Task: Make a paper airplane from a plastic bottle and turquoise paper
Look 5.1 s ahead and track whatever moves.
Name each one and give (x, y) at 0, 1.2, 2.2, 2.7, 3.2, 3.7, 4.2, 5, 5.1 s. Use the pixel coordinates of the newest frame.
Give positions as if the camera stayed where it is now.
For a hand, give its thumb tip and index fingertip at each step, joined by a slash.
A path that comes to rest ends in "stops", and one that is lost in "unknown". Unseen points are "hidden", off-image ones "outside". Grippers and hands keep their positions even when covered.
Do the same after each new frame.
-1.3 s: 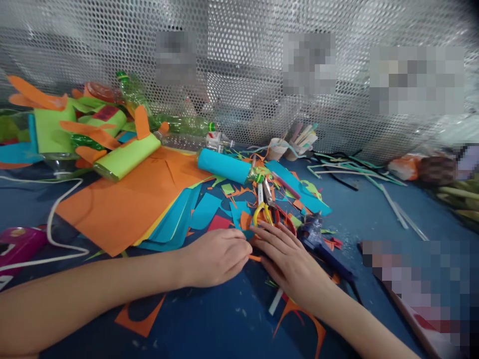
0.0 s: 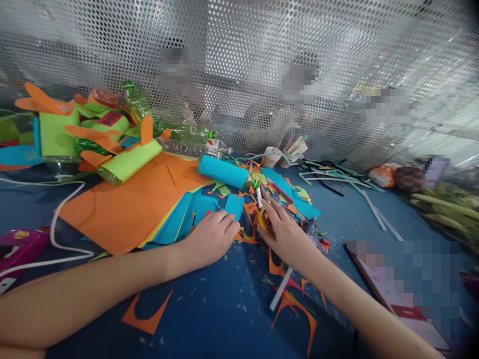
scissors with yellow and red handles: (266, 212) (290, 217) stops
turquoise paper strip: (292, 193) (281, 181) (293, 176) (334, 155) (279, 195) stops
small orange paper piece: hidden hidden hidden (300, 206) (300, 206) (298, 190) (270, 222) (252, 235) (252, 234)
thin rolled orange paper stick: (245, 239) (250, 241) (250, 241) (250, 241) (250, 241) (246, 217) (247, 207) (241, 210) (241, 210)
left hand: (233, 233)/(235, 230) (241, 238)/(243, 238) (240, 239)/(241, 238) (240, 238)/(243, 237) (248, 230)/(251, 228) (243, 218)/(246, 215) (245, 207)/(247, 207) (248, 236)/(248, 235) (247, 235)/(247, 235)
right hand: (261, 224)/(259, 200) (279, 199)/(281, 193) (292, 173)/(294, 170) (313, 161)/(306, 160) (287, 187)/(287, 184) (295, 187)/(295, 180) (275, 213)/(271, 212) (279, 229)/(275, 224) (298, 228)/(299, 231)

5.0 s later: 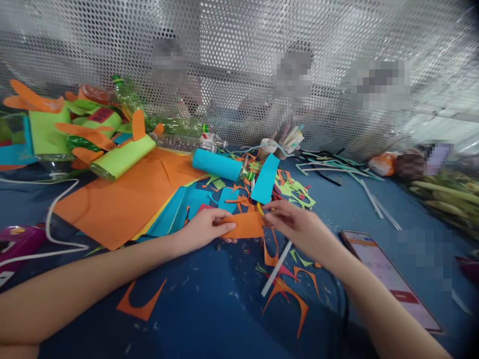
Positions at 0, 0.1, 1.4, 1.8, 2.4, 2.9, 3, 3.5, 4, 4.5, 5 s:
scissors with yellow and red handles: (266, 211) (266, 211) (281, 206) (281, 240) (271, 250) (267, 249) (264, 247) (263, 246) (261, 244) (257, 242) (250, 237)
small orange paper piece: (244, 225) (244, 224) (224, 197) (223, 188) (208, 179) (223, 183) (226, 185) (226, 188) (228, 189) (227, 193) (209, 187)
left hand: (239, 226)/(240, 226) (239, 225)/(239, 225) (222, 200)/(225, 198) (223, 191)/(226, 190) (215, 176)/(220, 179) (221, 185)/(226, 186) (224, 189)/(229, 190) (227, 191)/(229, 193) (226, 193)/(230, 193) (229, 194)/(234, 192) (215, 180)/(218, 185)
right hand: (270, 218)/(267, 214) (290, 217)/(291, 220) (282, 211)/(286, 217) (279, 239)/(267, 245) (264, 256)/(261, 260) (258, 255)/(254, 257) (255, 254)/(253, 254) (249, 252)/(259, 256) (249, 255)/(269, 260) (241, 252)/(256, 253) (240, 233)/(253, 249)

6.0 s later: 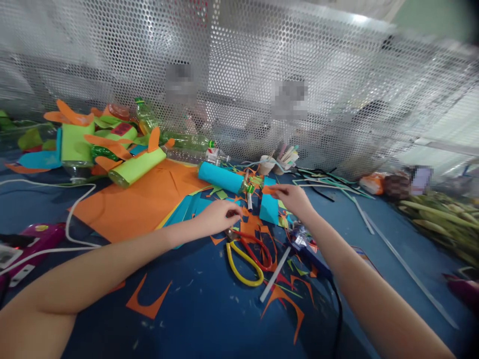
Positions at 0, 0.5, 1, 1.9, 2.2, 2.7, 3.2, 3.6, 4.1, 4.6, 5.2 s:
scissors with yellow and red handles: (245, 251) (245, 251) (241, 252) (254, 228) (247, 224) (252, 228) stops
small orange paper piece: (249, 221) (248, 223) (250, 218) (217, 234) (225, 253) (221, 262) stops
left hand: (239, 217)/(243, 218) (246, 229)/(247, 224) (244, 213)/(248, 211) (216, 241)/(223, 234) (220, 263)/(226, 258) (216, 272)/(220, 273) (214, 269)/(219, 274) (214, 270)/(217, 273) (215, 271)/(217, 272) (214, 270)/(215, 274) (211, 268)/(215, 273)
right hand: (271, 193)/(264, 191) (257, 225)/(255, 226) (245, 256)/(252, 250) (263, 237)/(263, 241) (237, 245)/(237, 239) (227, 271)/(222, 272) (229, 269)/(221, 271) (227, 269)/(221, 269) (230, 265)/(225, 271) (226, 273)/(223, 273) (227, 265)/(227, 272)

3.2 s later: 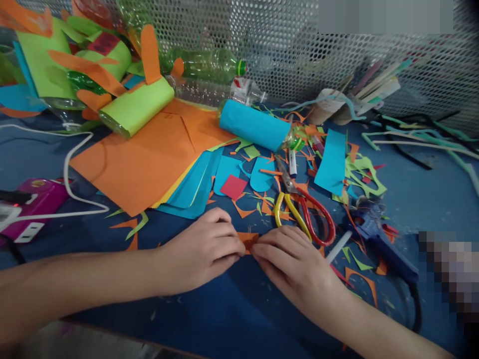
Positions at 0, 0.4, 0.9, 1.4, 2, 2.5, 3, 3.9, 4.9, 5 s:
left hand: (241, 255)/(247, 260) (241, 255)/(244, 257) (241, 257)/(245, 257) (240, 256)/(241, 258) (237, 252)/(241, 256) (241, 254)/(244, 252) (241, 256)/(243, 255) (239, 252)/(242, 254) (241, 250)/(244, 247) (241, 248)/(244, 247)

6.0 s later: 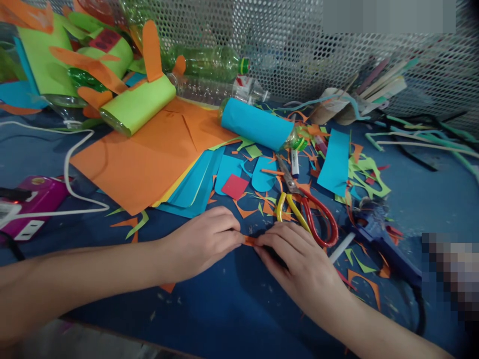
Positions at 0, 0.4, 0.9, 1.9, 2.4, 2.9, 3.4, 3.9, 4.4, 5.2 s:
small orange paper piece: (249, 240) (248, 239) (249, 241) (300, 202) (334, 189) (323, 186) (329, 194) (320, 190) (321, 187) (310, 172)
left hand: (242, 244)/(245, 245) (243, 241)/(247, 233) (243, 242)/(244, 237) (292, 203)/(293, 207) (342, 187)/(332, 184) (332, 188)/(323, 173) (329, 191)/(325, 184) (327, 179)/(316, 171) (325, 176)/(310, 170) (311, 162)/(291, 160)
right hand: (262, 247)/(256, 247) (261, 246)/(252, 241) (262, 246)/(258, 246) (308, 213)/(303, 209) (345, 197)/(330, 198) (330, 201)/(322, 201) (330, 206)/(323, 207) (320, 212)/(316, 198) (326, 206)/(318, 193) (366, 194)/(342, 203)

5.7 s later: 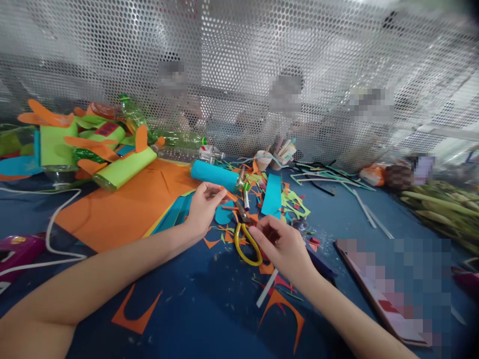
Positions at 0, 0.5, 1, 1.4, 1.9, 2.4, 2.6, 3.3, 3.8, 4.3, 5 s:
small orange paper piece: (231, 196) (232, 207) (231, 206) (234, 209) (233, 209) (233, 209) (232, 208) (229, 209) (247, 219) (251, 215) (254, 217)
left hand: (229, 190)/(221, 191) (231, 202)/(222, 202) (230, 203)/(222, 203) (233, 210)/(224, 208) (228, 210)/(226, 212) (228, 211)/(226, 215) (227, 210)/(225, 212) (225, 212)/(222, 210) (239, 223)/(236, 220) (252, 220)/(251, 214) (254, 220)/(253, 218)
right hand: (252, 230)/(260, 241) (240, 239)/(258, 257) (240, 242)/(254, 259) (240, 243)/(254, 258) (239, 244)/(254, 258) (240, 245)/(252, 260) (240, 245)/(251, 261) (240, 246)/(251, 260) (255, 223)/(257, 213) (259, 220)/(257, 221) (260, 219)/(259, 221)

